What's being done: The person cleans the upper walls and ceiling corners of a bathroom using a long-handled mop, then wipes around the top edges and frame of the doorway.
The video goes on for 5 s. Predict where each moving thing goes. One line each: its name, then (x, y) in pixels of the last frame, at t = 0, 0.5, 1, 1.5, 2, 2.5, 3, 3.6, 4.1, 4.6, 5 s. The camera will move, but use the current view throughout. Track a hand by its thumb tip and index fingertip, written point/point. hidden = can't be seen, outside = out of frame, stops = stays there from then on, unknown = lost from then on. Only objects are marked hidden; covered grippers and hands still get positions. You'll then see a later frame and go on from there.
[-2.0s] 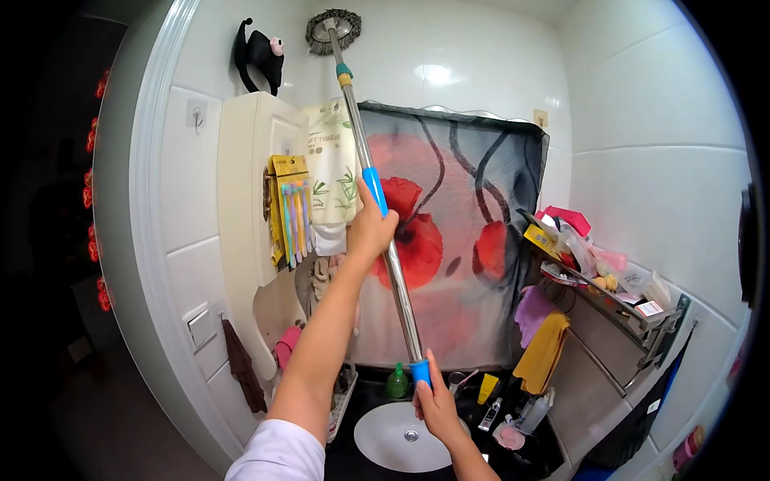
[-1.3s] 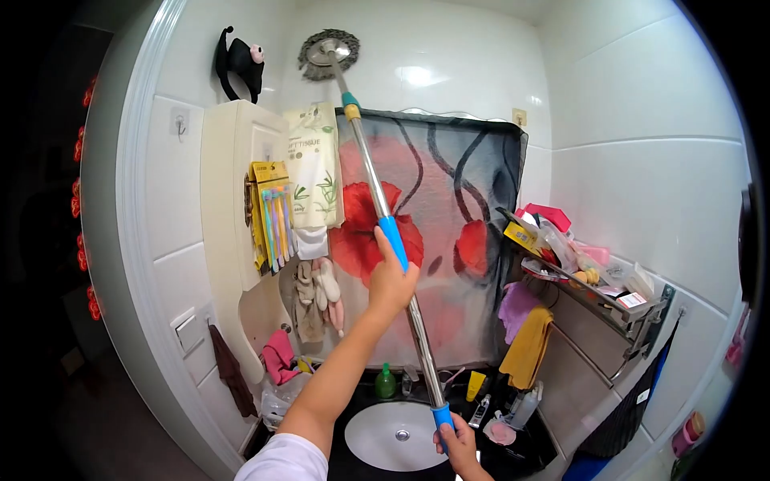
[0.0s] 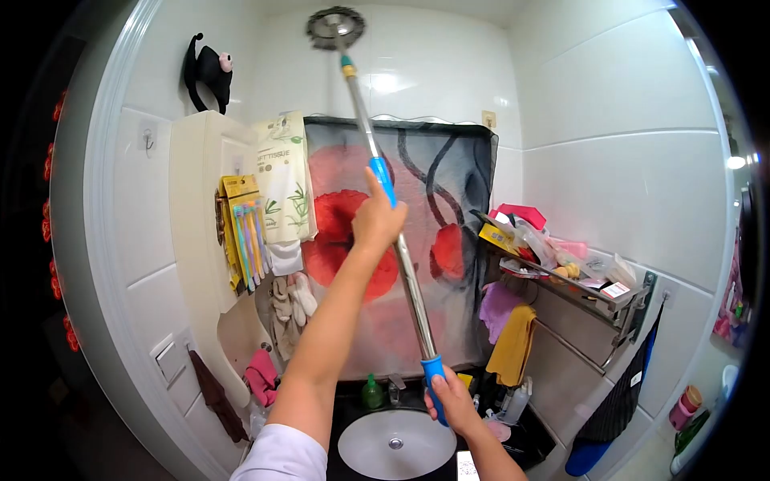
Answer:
long-handled mop with blue grips and round gray head: (383, 180) (390, 170) (492, 187) (511, 192) (425, 186) (393, 164) (496, 172) (525, 237) (511, 215) (453, 303) (429, 244)
left hand: (398, 206)/(361, 170) (409, 191)/(366, 164) (498, 213)/(468, 172) (513, 226)/(491, 179) (435, 214)/(402, 171) (413, 183)/(371, 157) (501, 200)/(472, 158) (525, 266)/(508, 220) (515, 245)/(492, 200) (467, 328)/(442, 285) (441, 269)/(412, 229)
right hand: (435, 376)/(425, 374) (475, 353)/(468, 356) (507, 375)/(491, 377) (498, 387)/(477, 384) (453, 383)/(440, 380) (479, 357)/(481, 327) (503, 367)/(511, 341) (499, 416)/(502, 395) (497, 403)/(498, 384) (450, 457)/(450, 448) (444, 417)/(449, 396)

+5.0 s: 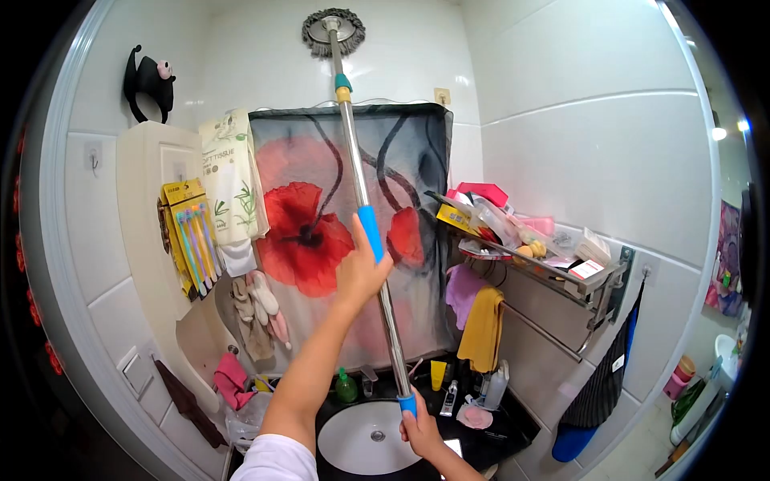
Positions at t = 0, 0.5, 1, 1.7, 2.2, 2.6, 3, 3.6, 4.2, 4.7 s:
long-handled mop with blue grips and round gray head: (371, 232) (365, 299) (322, 238) (337, 277) (396, 297) (427, 266) (445, 183) (470, 165) (473, 199) (442, 250)
left hand: (385, 258)/(350, 218) (379, 317)/(344, 282) (339, 261)/(301, 228) (355, 294)/(314, 267) (410, 316)/(373, 282) (437, 288)/(407, 249) (469, 224)/(432, 183) (491, 230)/(466, 177) (484, 262)/(463, 210) (447, 306)/(429, 257)
right hand: (405, 414)/(411, 391) (403, 444)/(406, 429) (379, 404)/(385, 382) (415, 418)/(421, 396) (427, 441)/(433, 427) (438, 421)/(443, 406) (459, 368)/(463, 354) (480, 342)/(475, 338) (464, 374)/(459, 367) (408, 419)/(402, 411)

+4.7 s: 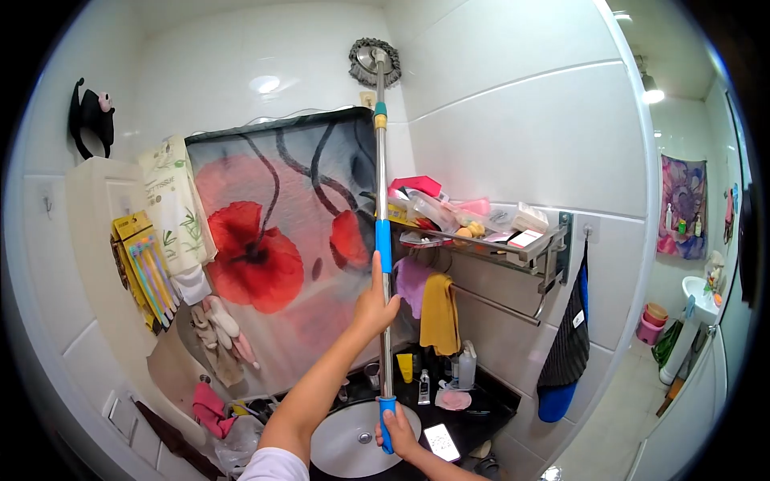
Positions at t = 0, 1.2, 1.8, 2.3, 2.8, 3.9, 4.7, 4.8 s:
long-handled mop with blue grips and round gray head: (383, 244) (357, 171) (342, 174) (259, 206) (208, 208) (180, 218) (175, 189) (178, 212)
left hand: (397, 296)/(371, 253) (372, 218)/(345, 178) (365, 225)/(330, 188) (288, 251)/(247, 221) (237, 250)/(198, 225) (201, 241)/(195, 228) (200, 215)/(179, 199) (204, 242)/(178, 221)
right hand: (386, 410)/(378, 404) (378, 346)/(372, 340) (378, 358)/(371, 354) (328, 377)/(332, 373) (293, 370)/(295, 365) (292, 380)/(261, 386) (283, 361)/(273, 337) (292, 382)/(280, 357)

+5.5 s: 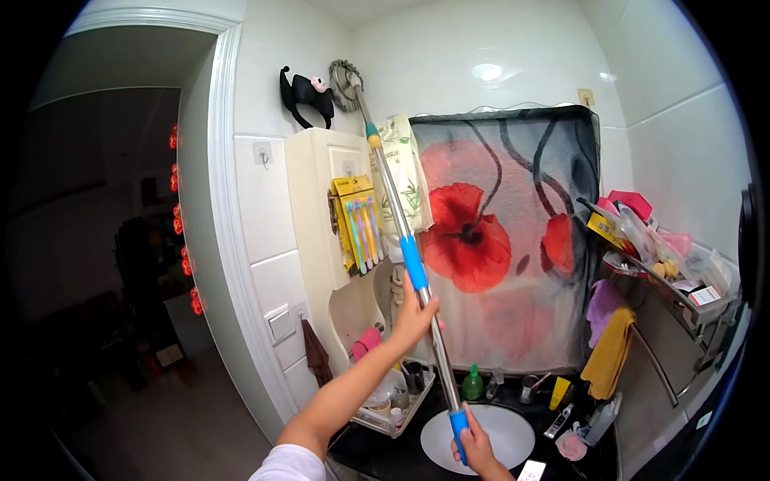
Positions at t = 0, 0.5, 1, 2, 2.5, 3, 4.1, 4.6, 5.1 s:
long-handled mop with blue grips and round gray head: (414, 262) (394, 203) (379, 211) (376, 187) (344, 230) (330, 199) (357, 238) (382, 220) (359, 249)
left hand: (436, 297)/(406, 265) (420, 237)/(399, 208) (410, 255)/(372, 219) (389, 212)/(358, 167) (367, 258)/(320, 203) (351, 228)/(301, 174) (368, 267)/(336, 212) (392, 248)/(365, 197) (376, 281)/(337, 222)
right hand: (460, 430)/(464, 407) (434, 410)/(456, 363) (438, 416)/(455, 374) (408, 396)/(426, 353) (421, 443)/(431, 406) (407, 437)/(417, 396) (385, 452)/(400, 411) (401, 432)/(417, 383) (411, 456)/(419, 412)

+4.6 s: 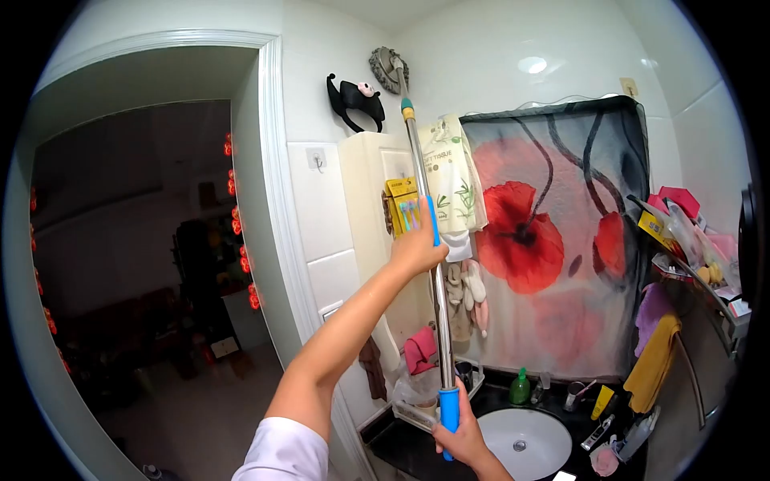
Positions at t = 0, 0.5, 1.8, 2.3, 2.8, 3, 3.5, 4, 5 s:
long-handled mop with blue grips and round gray head: (431, 221) (408, 249) (427, 175) (439, 156) (456, 183) (453, 203) (453, 179) (466, 246) (455, 193)
left hand: (441, 248)/(415, 199) (423, 280)/(386, 224) (441, 199)/(409, 155) (452, 177)/(423, 139) (470, 210)/(434, 163) (468, 227)/(429, 179) (464, 203)/(433, 160) (476, 266)/(446, 221) (474, 212)/(440, 172)
right hand: (434, 429)/(457, 382) (441, 454)/(456, 411) (463, 377)/(476, 331) (469, 353)/(484, 300) (503, 400)/(514, 346) (502, 413)/(512, 363) (491, 382)/(502, 334) (483, 434)/(499, 390) (481, 393)/(501, 356)

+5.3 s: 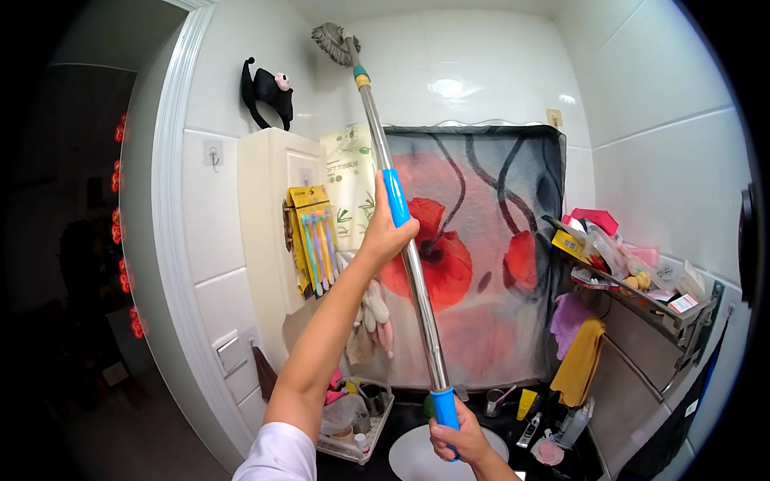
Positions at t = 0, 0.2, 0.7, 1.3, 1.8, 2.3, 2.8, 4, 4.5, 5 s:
long-handled mop with blue grips and round gray head: (396, 197) (410, 190) (415, 182) (445, 163) (534, 172) (575, 175) (645, 189) (635, 166) (667, 236) (689, 258)
left hand: (411, 221)/(377, 174) (423, 215)/(391, 173) (435, 208)/(398, 178) (468, 194)/(434, 162) (548, 204)/(516, 167) (591, 210)/(558, 163) (666, 239)/(628, 191) (661, 210)/(645, 184) (681, 291)/(662, 254) (707, 321)/(686, 281)
right hand: (435, 429)/(430, 394) (443, 403)/(448, 375) (499, 368)/(493, 339) (514, 364)/(513, 337) (555, 380)/(566, 352) (564, 402)/(587, 373) (606, 421)/(630, 404) (640, 388)/(651, 371) (625, 476)/(630, 469) unknown

